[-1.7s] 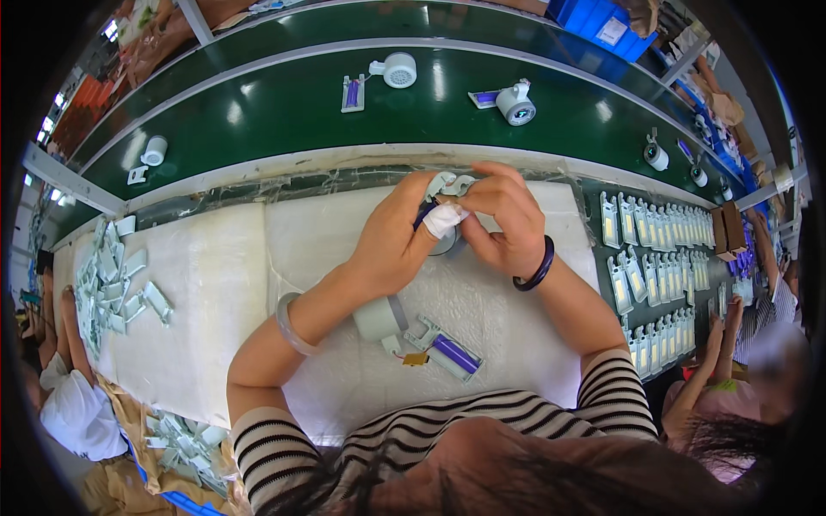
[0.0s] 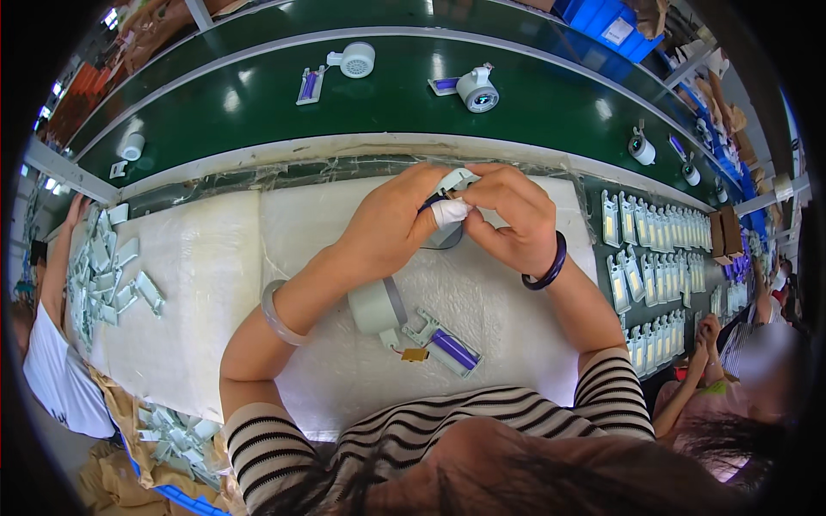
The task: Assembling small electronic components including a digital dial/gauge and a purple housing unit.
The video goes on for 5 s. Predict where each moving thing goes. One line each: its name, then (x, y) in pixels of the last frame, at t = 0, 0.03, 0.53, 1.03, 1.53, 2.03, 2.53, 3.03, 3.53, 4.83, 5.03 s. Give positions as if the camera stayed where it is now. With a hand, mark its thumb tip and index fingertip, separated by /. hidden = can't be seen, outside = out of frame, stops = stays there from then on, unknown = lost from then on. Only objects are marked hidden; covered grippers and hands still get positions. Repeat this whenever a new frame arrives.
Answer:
dial head with wired purple battery housing: (445, 210) (445, 210) (445, 210) (445, 213) (450, 212) (452, 211) (398, 188) (422, 193) (455, 170) (449, 163) (440, 140)
left hand: (457, 210)/(455, 183) (457, 210)/(455, 182) (456, 212)/(454, 187) (440, 210)/(455, 185) (452, 215)/(452, 187) (450, 210)/(451, 185) (405, 150)/(399, 155) (436, 185)/(424, 173) (433, 187)/(423, 174) (427, 196)/(424, 182) (398, 153)/(393, 135)
right hand: (470, 208)/(465, 194) (470, 208)/(464, 195) (467, 210)/(461, 197) (465, 209)/(463, 197) (480, 207)/(474, 151) (454, 232)/(443, 157) (428, 234)/(422, 170) (430, 227)/(428, 160) (455, 183)/(502, 120) (452, 171)/(488, 108) (442, 136)/(466, 82)

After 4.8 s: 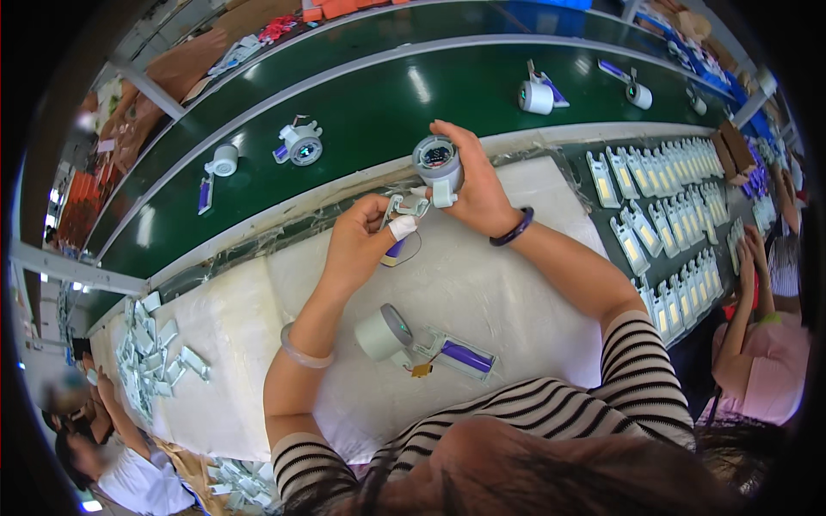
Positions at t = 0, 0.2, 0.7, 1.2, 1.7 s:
dial head with wired purple battery housing: (426, 183) (418, 162) (358, 125) stops
dial head with wired purple battery housing: (301, 143) (301, 143) (284, 147) (301, 148) (412, 236)
left hand: (409, 222)/(405, 209) (377, 189)/(368, 173) (291, 145)/(269, 139) (299, 150)/(291, 145) (429, 220)/(410, 183)
right hand: (428, 190)/(437, 122) (415, 158)/(420, 99) (588, 134)/(443, 241) (698, 233)/(590, 367) (431, 168)/(418, 186)

